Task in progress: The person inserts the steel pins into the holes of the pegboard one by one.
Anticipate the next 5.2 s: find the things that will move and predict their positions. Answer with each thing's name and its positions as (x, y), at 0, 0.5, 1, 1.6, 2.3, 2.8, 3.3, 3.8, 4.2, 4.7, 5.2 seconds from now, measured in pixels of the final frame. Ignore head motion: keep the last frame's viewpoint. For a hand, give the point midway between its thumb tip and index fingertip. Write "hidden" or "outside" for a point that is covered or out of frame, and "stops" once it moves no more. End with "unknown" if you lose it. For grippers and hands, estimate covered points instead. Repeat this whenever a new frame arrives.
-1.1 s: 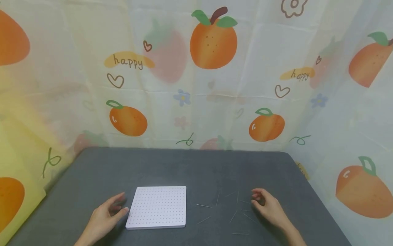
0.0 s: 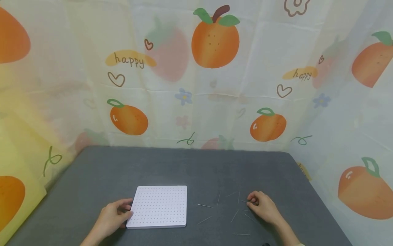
thin steel pin: (246, 201) (246, 201) (246, 203) (248, 198) (238, 192) (225, 192) (212, 190) (195, 192) (184, 194) (174, 195) (167, 197)
right hand: (244, 201) (244, 202) (245, 203) (246, 194) (236, 190) (223, 190) (209, 188) (193, 188) (182, 190) (172, 190) (165, 193)

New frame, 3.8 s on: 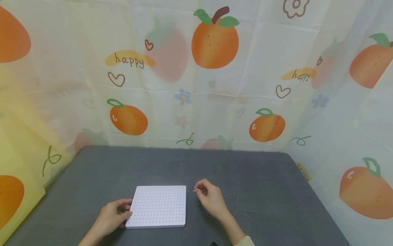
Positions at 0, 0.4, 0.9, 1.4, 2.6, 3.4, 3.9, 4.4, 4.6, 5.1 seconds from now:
thin steel pin: (194, 191) (183, 193) (173, 194) (166, 197) (164, 197) stops
right hand: (192, 188) (181, 190) (171, 190) (165, 192) (161, 194) (161, 194) (167, 193) (180, 193) (186, 193) (197, 199)

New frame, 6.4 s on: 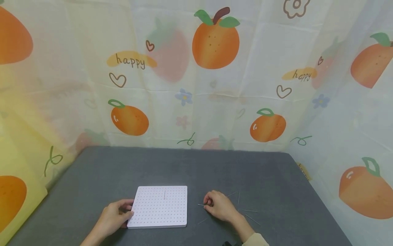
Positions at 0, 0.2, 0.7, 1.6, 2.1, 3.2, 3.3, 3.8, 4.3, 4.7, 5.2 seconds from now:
thin steel pin: (204, 204) (204, 205) (204, 206) (203, 200) (200, 199) (186, 199) (184, 198) (179, 196) (172, 193) (169, 193) (168, 193)
right hand: (202, 204) (202, 204) (201, 205) (201, 197) (198, 195) (183, 195) (182, 195) (176, 191) (171, 189) (168, 190) (167, 190)

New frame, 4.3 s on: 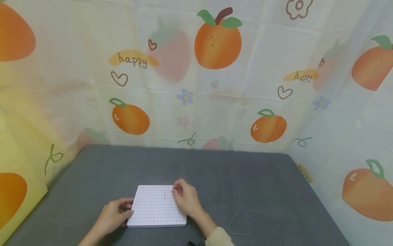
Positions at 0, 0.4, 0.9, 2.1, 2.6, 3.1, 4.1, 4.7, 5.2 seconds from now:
right hand: (171, 189) (168, 189) (167, 189) (168, 191) (174, 194) (184, 197) (198, 205) (201, 212) (201, 217)

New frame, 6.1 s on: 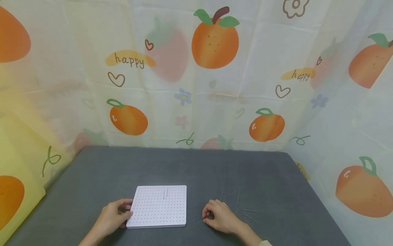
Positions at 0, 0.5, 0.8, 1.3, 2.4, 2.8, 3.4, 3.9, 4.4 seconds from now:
thin steel pin: (203, 219) (203, 220) (203, 220) (202, 213) (190, 199) (185, 198) (176, 197) (170, 197) (168, 197)
right hand: (201, 219) (201, 220) (200, 219) (198, 211) (187, 195) (181, 195) (173, 194) (167, 195) (166, 195)

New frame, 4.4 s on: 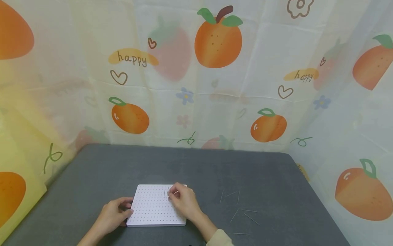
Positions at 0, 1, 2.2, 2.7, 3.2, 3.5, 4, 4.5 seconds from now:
right hand: (166, 193) (164, 195) (165, 197) (170, 197) (179, 200) (188, 198) (201, 196) (211, 192)

